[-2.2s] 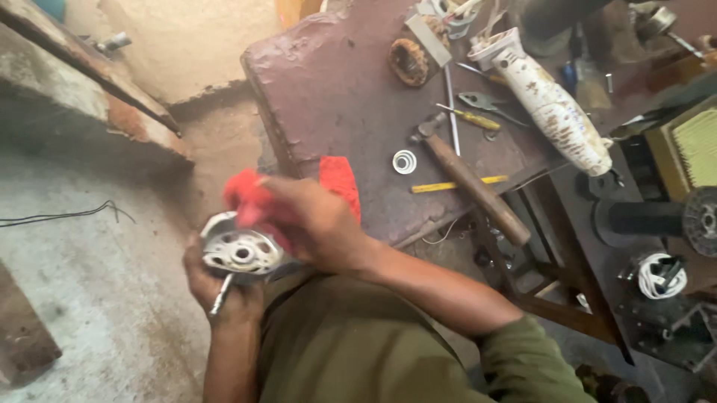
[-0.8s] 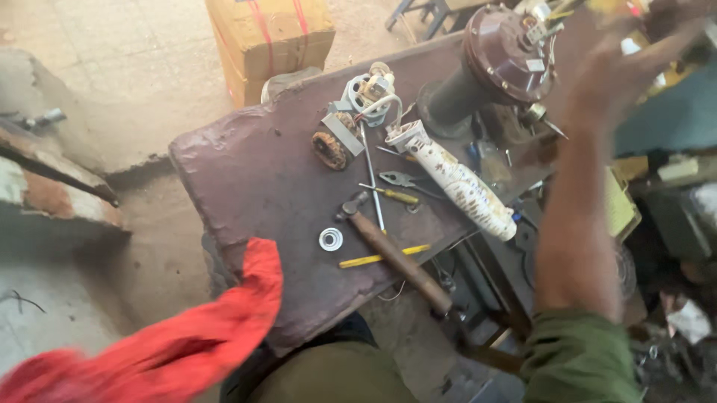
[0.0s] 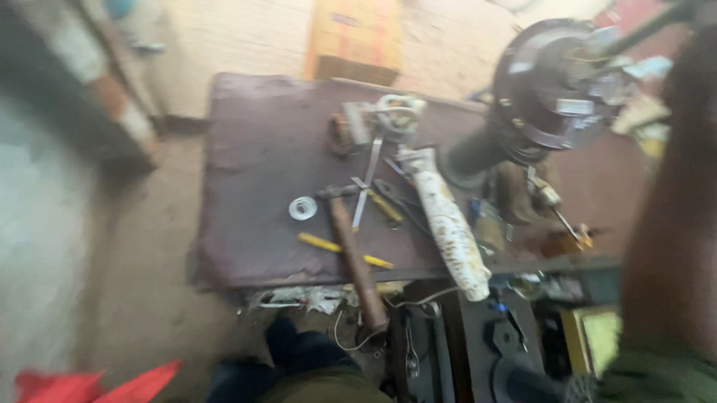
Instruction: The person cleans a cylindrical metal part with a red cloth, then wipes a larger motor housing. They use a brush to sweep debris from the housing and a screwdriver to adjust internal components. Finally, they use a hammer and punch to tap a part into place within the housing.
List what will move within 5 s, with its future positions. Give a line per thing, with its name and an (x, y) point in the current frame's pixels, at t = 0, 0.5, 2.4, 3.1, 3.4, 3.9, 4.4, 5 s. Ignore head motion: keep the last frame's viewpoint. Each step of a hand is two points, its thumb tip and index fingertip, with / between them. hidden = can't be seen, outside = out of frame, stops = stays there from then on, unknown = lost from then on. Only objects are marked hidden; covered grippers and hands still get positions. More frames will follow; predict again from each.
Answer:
red cloth: (101, 388) outside outside (255, 341) (266, 323) (216, 302) (221, 292) (194, 273)
metal motor cover with pin: hidden outside outside outside (204, 378) (143, 290) (79, 252) (80, 255)
maroon fan motor with rod: (558, 84) hidden outside stops
left hand: (24, 349)/(16, 309) outside outside outside (142, 382)/(187, 324) (117, 275)/(165, 241) (7, 223)/(104, 204) (52, 251)/(121, 219)

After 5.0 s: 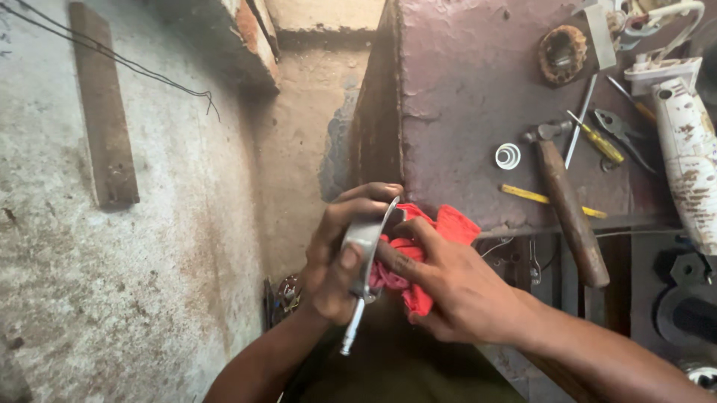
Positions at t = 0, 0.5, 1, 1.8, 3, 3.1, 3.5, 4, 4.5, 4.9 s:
red cloth: (426, 241) (448, 217) (442, 222) (448, 226) (458, 267) (459, 267) (503, 259) (465, 251) (455, 240) (459, 253)
metal motor cover with pin: (367, 246) (374, 230) (381, 210) (396, 225) (412, 255) (419, 256) (420, 254) (418, 245) (406, 256) (396, 243)
left hand: (355, 248)/(380, 204) (348, 200)/(387, 180) (344, 159)/(390, 152) (373, 172)/(418, 169) (387, 212)/(435, 201) (389, 214)/(437, 203) (382, 208)/(432, 196) (401, 214)/(441, 195) (395, 263)/(418, 219) (364, 222)/(408, 202)
right hand: (411, 310)/(370, 243) (418, 255)/(379, 219) (444, 240)/(418, 197) (459, 258)/(403, 229) (489, 313)/(427, 246) (493, 315)/(424, 264) (506, 304)/(482, 242) (446, 276)/(428, 243) (421, 313)/(418, 260) (430, 282)/(441, 240)

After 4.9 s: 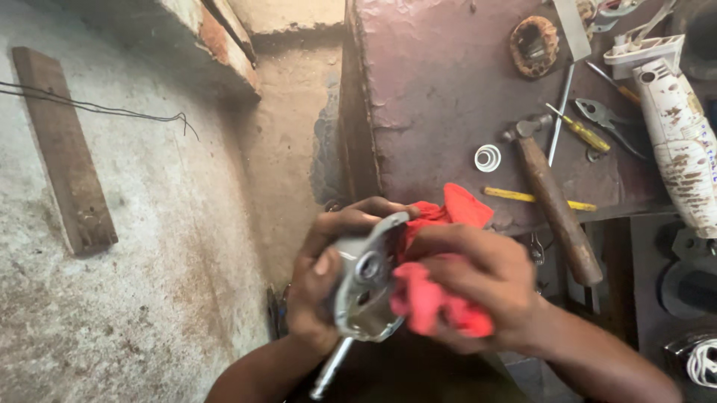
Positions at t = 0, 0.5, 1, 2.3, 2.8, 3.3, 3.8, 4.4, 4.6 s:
red cloth: (439, 274) (425, 250) (428, 244) (427, 233) (450, 243) (483, 175) (508, 274) (459, 288) (455, 301)
metal motor cover with pin: (367, 278) (358, 285) (361, 297) (366, 265) (399, 289) (432, 267) (470, 271) (438, 216) (427, 236)
left hand: (331, 259)/(378, 230) (346, 315)/(361, 255) (351, 314)/(367, 254) (334, 254)/(373, 214) (419, 354)/(394, 252) (468, 318)/(412, 191) (470, 326)/(493, 248) (392, 329)/(366, 105) (378, 321)/(395, 144)
right hand: (412, 306)/(419, 263) (381, 313)/(377, 275) (394, 323)/(380, 284) (421, 291)/(381, 261) (457, 348)/(408, 308) (447, 247)/(436, 211) (493, 292)/(439, 269) (468, 184)/(396, 222) (477, 173)/(411, 220)

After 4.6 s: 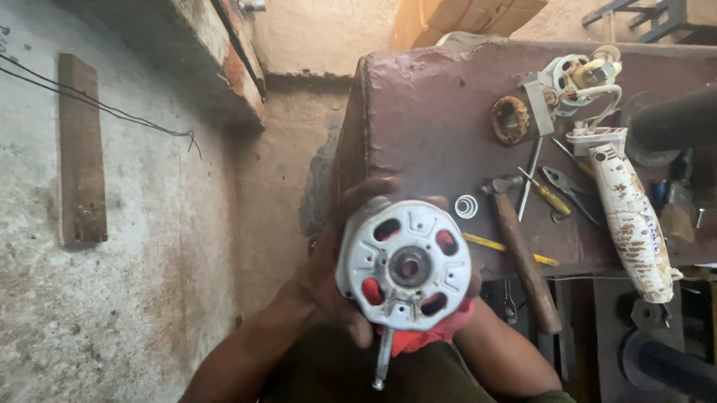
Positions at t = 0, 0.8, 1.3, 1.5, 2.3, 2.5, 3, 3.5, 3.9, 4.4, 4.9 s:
red cloth: (426, 330) (400, 247) (409, 271) (381, 250) (385, 258) (405, 275) (394, 147) (368, 11) (366, 198) (399, 291) (466, 306)
metal motor cover with pin: (407, 265) (346, 243) (371, 279) (336, 239) (314, 230) (320, 239) (288, 243) (241, 252) (270, 232) (449, 143) (431, 144)
left hand: (354, 335)/(387, 181) (333, 264)/(352, 176) (383, 351)/(356, 218) (307, 296)/(303, 192) (254, 207)/(312, 189) (266, 211)/(320, 191) (240, 223)/(283, 200) (191, 241)/(232, 214) (216, 221)/(261, 184) (453, 176)/(451, 103) (509, 74)/(535, 44)
right hand: (455, 216)/(394, 250) (396, 284)/(392, 257) (387, 294)/(390, 274) (375, 273)/(373, 255) (394, 288)/(389, 253) (410, 287)/(417, 248) (380, 185)/(398, 141) (382, 45)/(382, 1) (387, 206)/(389, 175) (420, 288)/(420, 270) (483, 307)/(481, 285)

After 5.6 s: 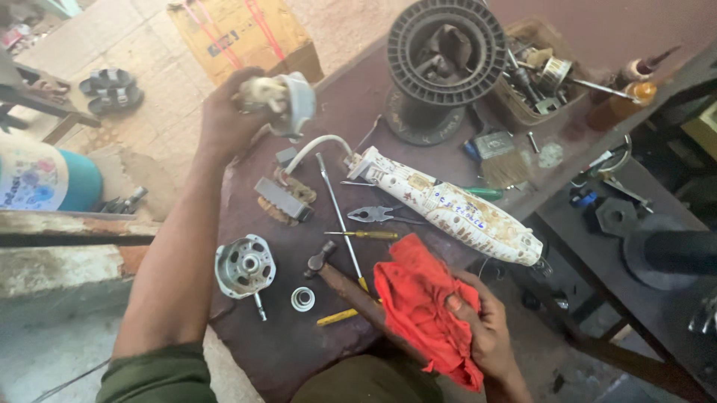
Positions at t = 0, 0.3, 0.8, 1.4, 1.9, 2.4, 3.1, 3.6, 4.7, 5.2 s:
red cloth: (428, 311) (443, 281) (295, 249) stops
motor housing with plastic gearbox: (280, 103) (178, 204) (276, 386) outside (287, 376) (233, 372) (230, 365) (197, 354) (140, 321) (212, 268)
paint brush with dark handle: (494, 146) (494, 146) (494, 146) hidden hidden (396, 302) (201, 394) (172, 377) (232, 325) (335, 329)
left hand: (275, 115)/(262, 75) (145, 204)/(167, 179) (251, 359)/(281, 344) (272, 387)/(310, 360) (253, 377)/(293, 335) (220, 369)/(240, 338) (216, 367)/(236, 345) (181, 350)/(214, 326) (144, 306)/(149, 301) (198, 249)/(213, 251)
right hand: (453, 302)/(444, 277) (465, 280)/(475, 256) (382, 271)/(379, 236) (526, 122)/(553, 108) (561, 139)/(578, 122) (420, 310)/(410, 268) (234, 370)/(203, 371) (206, 364)/(175, 358) (255, 321)/(241, 314) (337, 338)/(342, 312)

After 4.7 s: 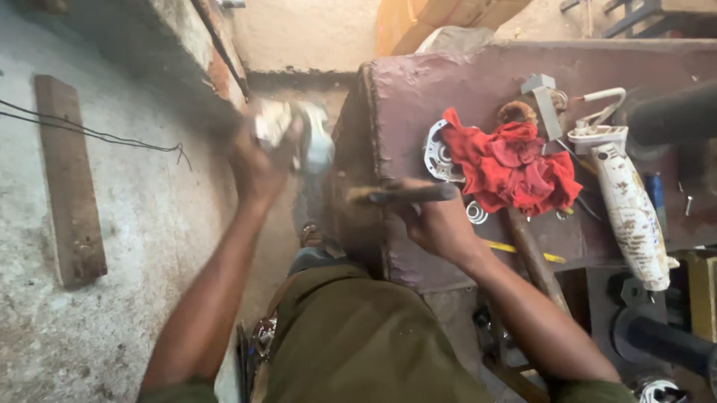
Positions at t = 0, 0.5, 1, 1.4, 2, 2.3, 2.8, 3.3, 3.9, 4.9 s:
motor housing with plastic gearbox: (297, 134) (329, 130) (344, 131) (345, 136) (298, 135) (306, 136) (341, 152) (330, 202) (340, 194) (320, 159)
paint brush with dark handle: (398, 195) (481, 252) (508, 250) (515, 250) (520, 275) (525, 272) (510, 258) (454, 222) (424, 208) (491, 232)
left hand: (296, 122)/(282, 120) (326, 104)/(319, 114) (326, 99)/(331, 108) (327, 106)/(329, 112) (303, 116)/(310, 123) (311, 113)/(317, 127) (330, 126)/(339, 137) (311, 187)/(340, 174) (318, 169)/(352, 171) (303, 137)/(307, 147)
right hand: (392, 204)/(383, 191) (444, 260)/(460, 243) (474, 258)/(488, 246) (488, 259)/(501, 243) (488, 274)/(504, 264) (491, 272)/(504, 261) (481, 261)/(494, 255) (431, 233)/(449, 216) (408, 209)/(393, 193) (469, 240)/(476, 223)

